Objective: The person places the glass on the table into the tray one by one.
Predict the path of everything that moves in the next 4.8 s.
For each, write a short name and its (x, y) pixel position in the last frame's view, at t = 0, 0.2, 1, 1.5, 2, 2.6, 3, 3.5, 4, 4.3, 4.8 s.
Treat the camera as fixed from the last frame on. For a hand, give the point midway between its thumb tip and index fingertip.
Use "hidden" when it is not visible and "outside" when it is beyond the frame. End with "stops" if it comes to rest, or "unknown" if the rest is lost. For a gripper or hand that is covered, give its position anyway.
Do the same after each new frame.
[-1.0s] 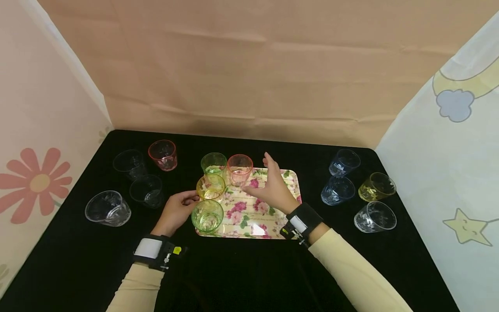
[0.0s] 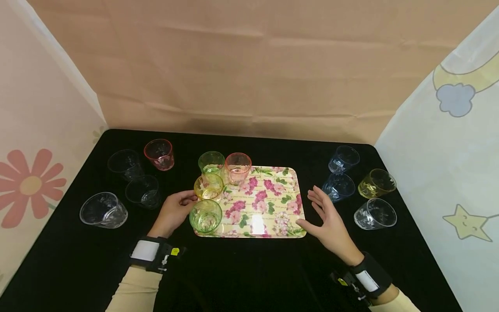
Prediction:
clear glass: (375, 214) (375, 214) (375, 214) (374, 214) (373, 214) (358, 208) (313, 199) (266, 195) (249, 193) (243, 192) (238, 191)
right hand: (311, 204) (329, 201) (396, 204) (388, 209) (382, 210) (364, 202) (314, 197) (265, 194) (248, 193) (244, 190) (239, 190)

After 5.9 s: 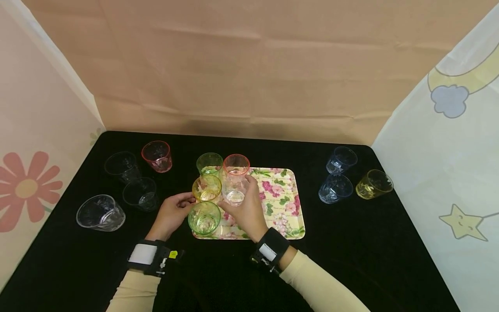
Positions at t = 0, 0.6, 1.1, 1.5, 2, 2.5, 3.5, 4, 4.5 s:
blue glass: (335, 189) (335, 189) (335, 189) (335, 189) (335, 189) (335, 188) (334, 189) (326, 185) (308, 190)
right hand: (235, 189) (246, 183) (274, 177) (324, 171) (347, 179) (342, 185) (342, 185) (332, 183) (311, 190)

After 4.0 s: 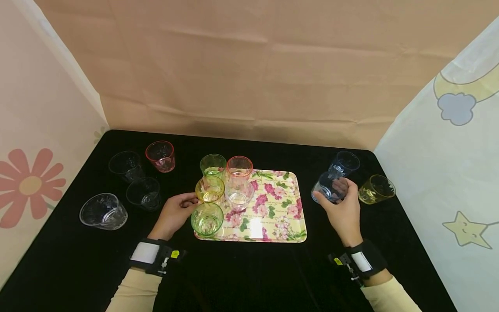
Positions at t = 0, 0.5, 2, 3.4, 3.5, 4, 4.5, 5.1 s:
blue glass: (330, 188) (312, 193) (250, 220) (240, 221) stops
right hand: (334, 186) (314, 193) (249, 223) (237, 224) (237, 224) (237, 225) (247, 225) (276, 208)

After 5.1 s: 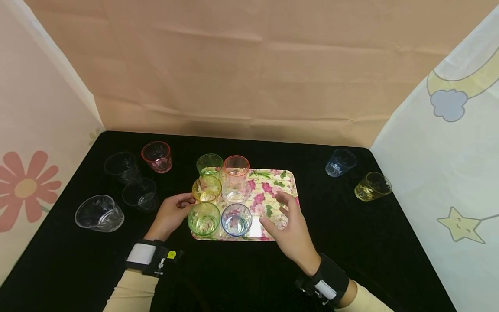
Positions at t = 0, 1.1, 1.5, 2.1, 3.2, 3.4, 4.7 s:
left hand: (196, 202) (197, 202) (196, 202) (196, 203) (188, 193) (177, 192) (80, 208)
right hand: (273, 207) (302, 220) (304, 231) stops

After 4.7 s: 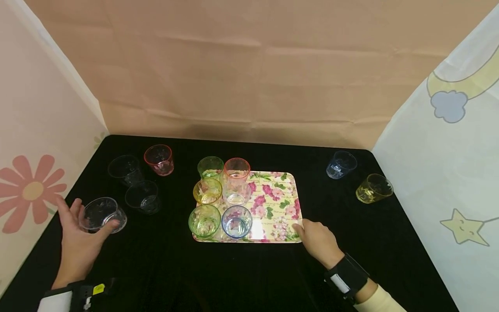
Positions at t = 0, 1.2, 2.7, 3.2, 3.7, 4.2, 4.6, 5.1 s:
clear glass: (103, 216) (101, 214) (126, 198) (180, 202) (228, 217) (255, 229) stops
left hand: (84, 209) (102, 211) (131, 198) (186, 205) (235, 217) (259, 234) (261, 230) (253, 226)
right hand: (304, 235) (304, 235) (308, 205) (302, 195) (290, 196) (280, 204) (276, 210) (269, 222)

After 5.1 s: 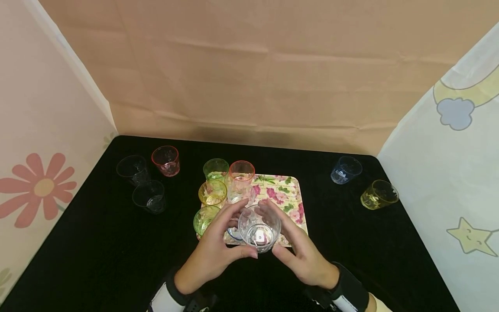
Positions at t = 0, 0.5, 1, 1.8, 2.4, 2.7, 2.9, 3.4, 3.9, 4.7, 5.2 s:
clear glass: (260, 228) (260, 230) (274, 226) (286, 200) (272, 188) (272, 185) (272, 184) (269, 179) stops
left hand: (257, 227) (247, 225) (187, 203) (201, 214) stops
right hand: (273, 223) (272, 228) (283, 223) (294, 201) (277, 189) (277, 187) (277, 185) (275, 181) (272, 179) (278, 183) (296, 204)

